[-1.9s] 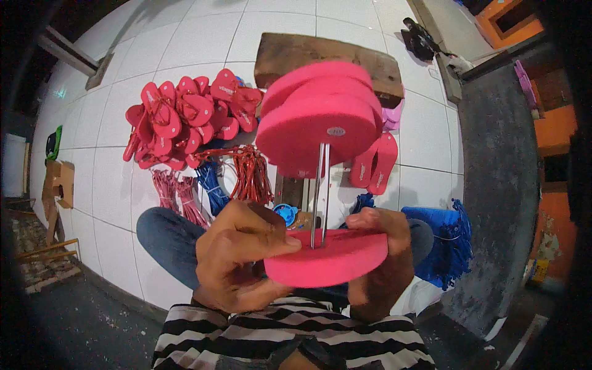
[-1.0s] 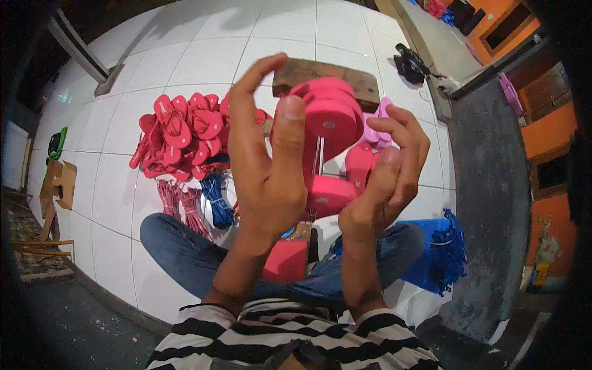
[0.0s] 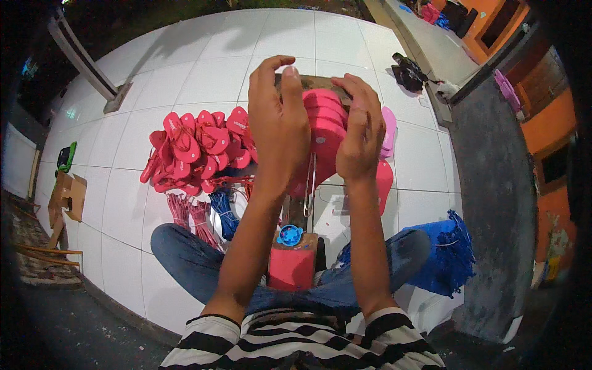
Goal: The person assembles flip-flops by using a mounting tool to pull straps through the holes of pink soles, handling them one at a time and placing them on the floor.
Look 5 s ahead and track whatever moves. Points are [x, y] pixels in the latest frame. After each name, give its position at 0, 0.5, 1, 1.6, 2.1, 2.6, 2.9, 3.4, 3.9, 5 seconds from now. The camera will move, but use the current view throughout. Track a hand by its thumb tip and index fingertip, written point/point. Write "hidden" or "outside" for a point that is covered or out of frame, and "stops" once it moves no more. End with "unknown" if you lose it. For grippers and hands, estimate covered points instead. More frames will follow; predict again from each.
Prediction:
red flip-flop strap: hidden hidden hidden hidden [219, 183] [282, 261] [289, 237] [301, 235] [318, 267] [290, 337]
left hand: [287, 72]/[291, 67] [291, 178]/[270, 147] [261, 223]/[252, 213] [253, 194]/[243, 188] [227, 179]/[220, 180] [278, 263]/[280, 252] [283, 246]/[285, 240] [291, 245]/[288, 245] [303, 290]/[296, 286] [253, 279]/[256, 291]
right hand: [357, 102]/[342, 84] [363, 156]/[356, 131] [321, 212]/[323, 209] [316, 207]/[316, 206] [320, 208]/[320, 206] [283, 252]/[284, 242] [288, 242]/[288, 237] [309, 233]/[309, 233] [331, 226]/[332, 229] [326, 209]/[327, 209]

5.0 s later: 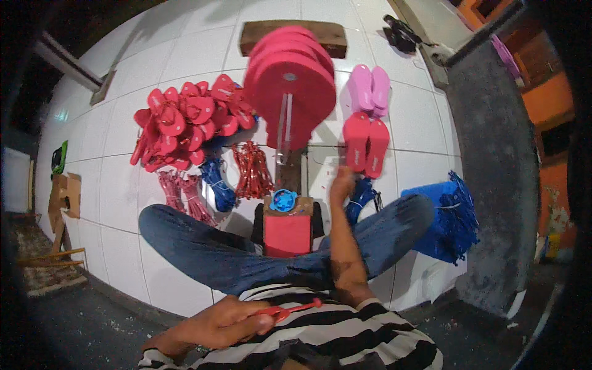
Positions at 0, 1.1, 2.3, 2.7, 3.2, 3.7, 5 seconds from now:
pink flip-flop sole: [291, 100] [291, 100] [291, 100] [291, 100] [291, 100] [284, 103] [291, 173]
red flip-flop strap: [287, 311] [256, 190] [222, 181] [229, 184] [313, 158] [354, 219] [293, 227]
left hand: [239, 250]/[245, 263] [265, 201]/[261, 199] [206, 137]/[207, 137] [216, 148]/[216, 147] [279, 194]/[276, 179] [250, 108]/[256, 68] [273, 205]/[263, 184]
right hand: [315, 171]/[316, 171] [268, 197]/[272, 172] [237, 193]/[230, 215] [247, 189]/[239, 198] [305, 166]/[295, 161] [287, 175]/[284, 157] [298, 193]/[305, 171]

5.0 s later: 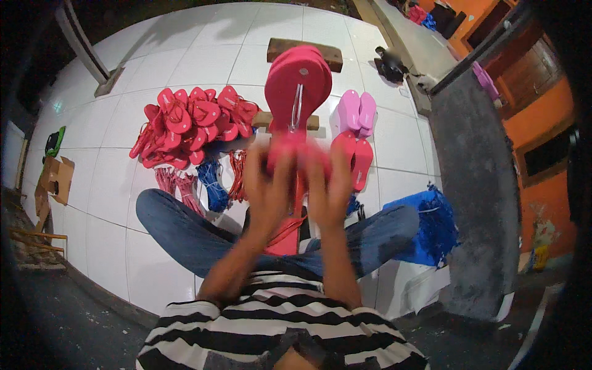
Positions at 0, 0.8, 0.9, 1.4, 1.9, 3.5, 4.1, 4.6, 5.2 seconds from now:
pink flip-flop sole: [298, 157] [285, 166] [295, 181] [299, 170] [308, 146] [304, 95] [304, 95] [303, 103] [307, 114]
red flip-flop strap: [299, 196] [274, 215] [280, 223] hidden hidden [287, 169] [296, 147] [304, 185] [301, 152]
left hand: [286, 172]/[278, 157] [253, 186]/[231, 170] [259, 191]/[240, 174] [275, 184]/[275, 162] [290, 145]/[278, 121] [288, 165]/[286, 167] [276, 94]/[265, 72] [301, 97]/[294, 74] [300, 101]/[301, 93]
right hand: [306, 166]/[312, 153] [307, 191]/[278, 188] [330, 181]/[312, 170] [297, 182]/[308, 160] [300, 160]/[323, 132] [300, 169]/[297, 160] [295, 154]/[299, 149] [293, 141]/[298, 135] [304, 121]/[310, 89]

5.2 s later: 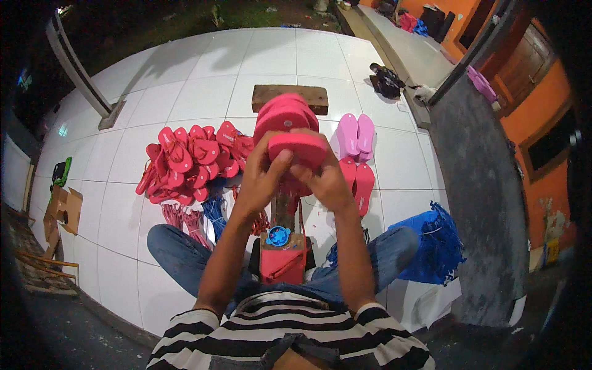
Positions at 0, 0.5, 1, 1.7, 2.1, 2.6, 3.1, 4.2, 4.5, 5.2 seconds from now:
pink flip-flop sole: [298, 157] [294, 187] [298, 184] [287, 253] [279, 241] [268, 215] [275, 165] [272, 145] [272, 145] [280, 143]
red flip-flop strap: [293, 196] [283, 258] [294, 244] [283, 266] [285, 252] [277, 253] [266, 253] [299, 213] [311, 189] [289, 176]
left hand: [288, 149]/[290, 139] [290, 175]/[288, 168] [293, 177]/[290, 167] [283, 221]/[285, 221] [272, 216]/[269, 203] [276, 231]/[256, 207] [289, 159]/[253, 132] [291, 224]/[293, 213] [290, 215]/[292, 201] [276, 142]/[265, 122]
right hand: [293, 167]/[298, 133] [292, 191]/[295, 170] [294, 188]/[294, 168] [289, 251]/[298, 241] [285, 262]/[289, 256] [290, 213]/[296, 199] [297, 184]/[304, 181] [319, 208]/[312, 208] [307, 190]/[296, 191] [294, 167]/[288, 183]

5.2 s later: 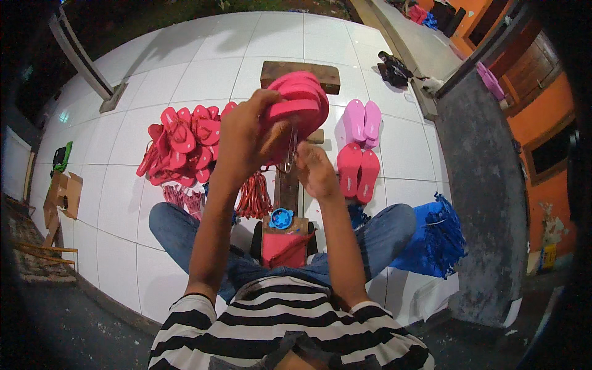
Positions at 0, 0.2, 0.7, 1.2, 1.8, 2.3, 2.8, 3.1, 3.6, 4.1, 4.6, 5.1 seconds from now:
pink flip-flop sole: [289, 125] [278, 139] [275, 181] [284, 251] [304, 223] [323, 179] stops
pink flip-flop sole: [310, 100] [310, 100] [310, 100] [310, 100] [310, 100] [310, 100] [310, 100] [310, 100] [310, 100] [295, 116] [292, 138] [287, 205]
red flip-flop strap: [296, 159] [297, 166] hidden hidden [309, 226] [324, 177] stops
red flip-flop strap: [290, 247] [290, 247] [290, 247] [290, 247] [290, 247] [304, 239] [302, 243] [306, 227] [300, 158] [362, 182] [287, 172] [298, 221]
left hand: [285, 122]/[274, 101] [279, 128]/[270, 112] [278, 176]/[268, 165] [288, 276]/[284, 269] [294, 192]/[291, 188] [293, 253]/[293, 239] [293, 252]/[292, 241] [306, 240]/[306, 234] [289, 211]/[290, 199] [285, 110]/[277, 89] [284, 118]/[284, 109] [291, 211]/[280, 196]
right hand: [303, 150]/[296, 166] [302, 163]/[296, 162] [312, 174]/[298, 162] [296, 254]/[297, 231] [328, 229]/[321, 230] [350, 200]/[353, 201] [318, 223]/[324, 226] [318, 212]/[312, 214] [307, 170]/[307, 158] [306, 165]/[304, 151] [307, 123]/[308, 111] [304, 220]/[318, 207]

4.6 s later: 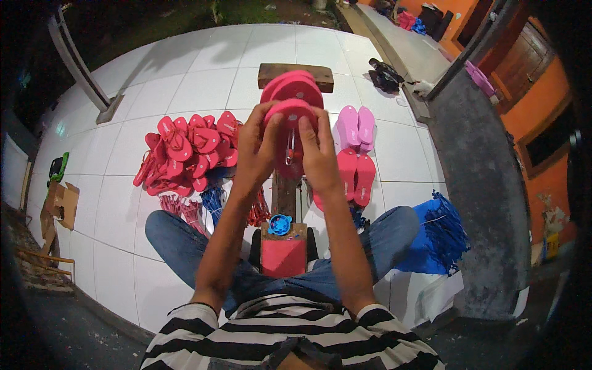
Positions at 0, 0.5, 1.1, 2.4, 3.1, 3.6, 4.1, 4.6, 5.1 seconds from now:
pink flip-flop sole: [291, 137] [288, 205] [293, 191] [310, 184] [306, 120] stops
red flip-flop strap: [291, 155] [301, 218] [272, 228] hidden hidden [299, 203] [296, 172] [290, 176] [299, 161]
left hand: [284, 116]/[283, 109] [293, 210]/[281, 195] [247, 204]/[232, 186] [289, 192]/[281, 173] [281, 159]/[274, 157] [278, 222]/[278, 217] [280, 180]/[279, 175] [285, 178]/[286, 184] [288, 94]/[287, 75]
right hand: [306, 121]/[306, 111] [306, 219]/[319, 206] [334, 193]/[312, 181] [310, 195]/[322, 178] [301, 160]/[333, 147] [306, 217]/[303, 212] [322, 188]/[322, 167] [296, 189]/[293, 173] [298, 174]/[304, 167]

